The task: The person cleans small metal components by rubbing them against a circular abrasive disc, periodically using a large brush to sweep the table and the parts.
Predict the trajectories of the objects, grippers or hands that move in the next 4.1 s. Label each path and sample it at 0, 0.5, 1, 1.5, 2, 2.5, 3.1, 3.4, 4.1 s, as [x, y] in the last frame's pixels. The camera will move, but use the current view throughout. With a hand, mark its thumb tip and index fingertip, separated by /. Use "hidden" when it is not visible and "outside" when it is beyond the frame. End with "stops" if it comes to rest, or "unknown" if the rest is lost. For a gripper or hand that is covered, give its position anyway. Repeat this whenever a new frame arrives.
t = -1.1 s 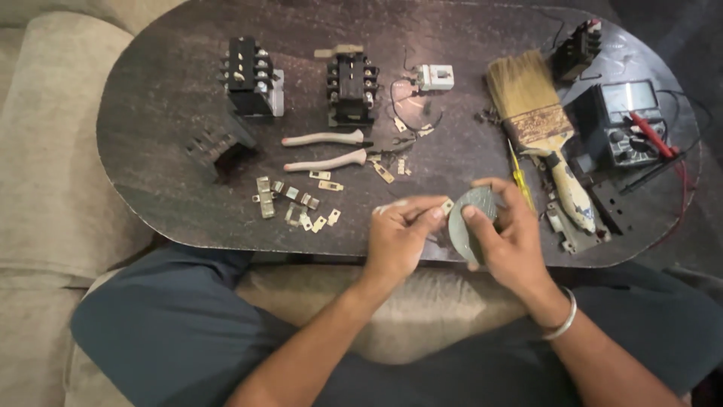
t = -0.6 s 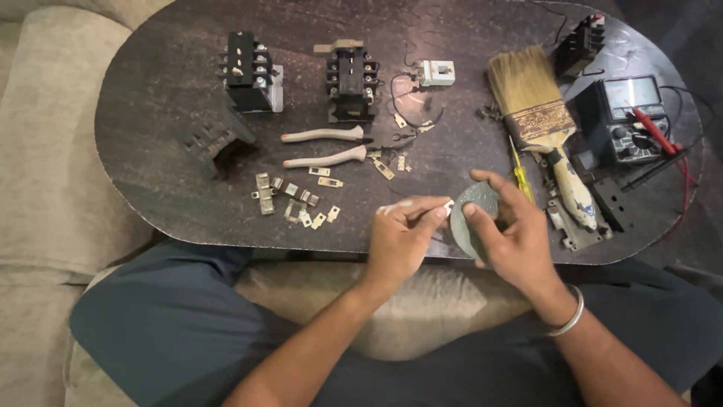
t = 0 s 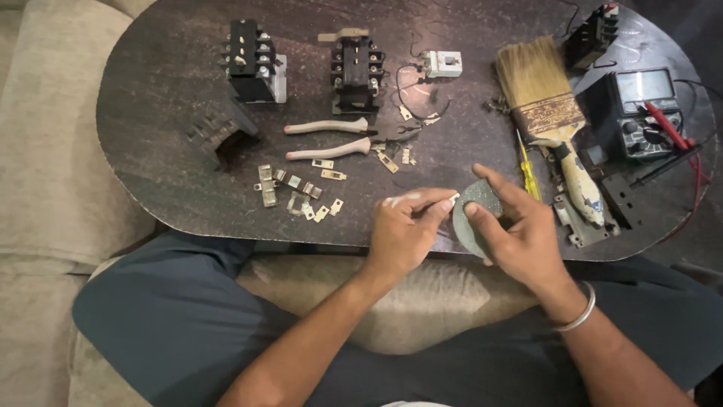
grey-green circular abrasive disc: [478, 218] [475, 226] [466, 229] [467, 229] [481, 217] [483, 213] [491, 213] [504, 204] [474, 220]
right hand: [468, 212]/[472, 172] [464, 224]/[465, 184] [457, 228]/[457, 188] [459, 225]/[460, 184] [470, 210]/[476, 171] [474, 210]/[479, 174] [487, 197]/[500, 156] [507, 189]/[519, 157] [477, 204]/[493, 174]

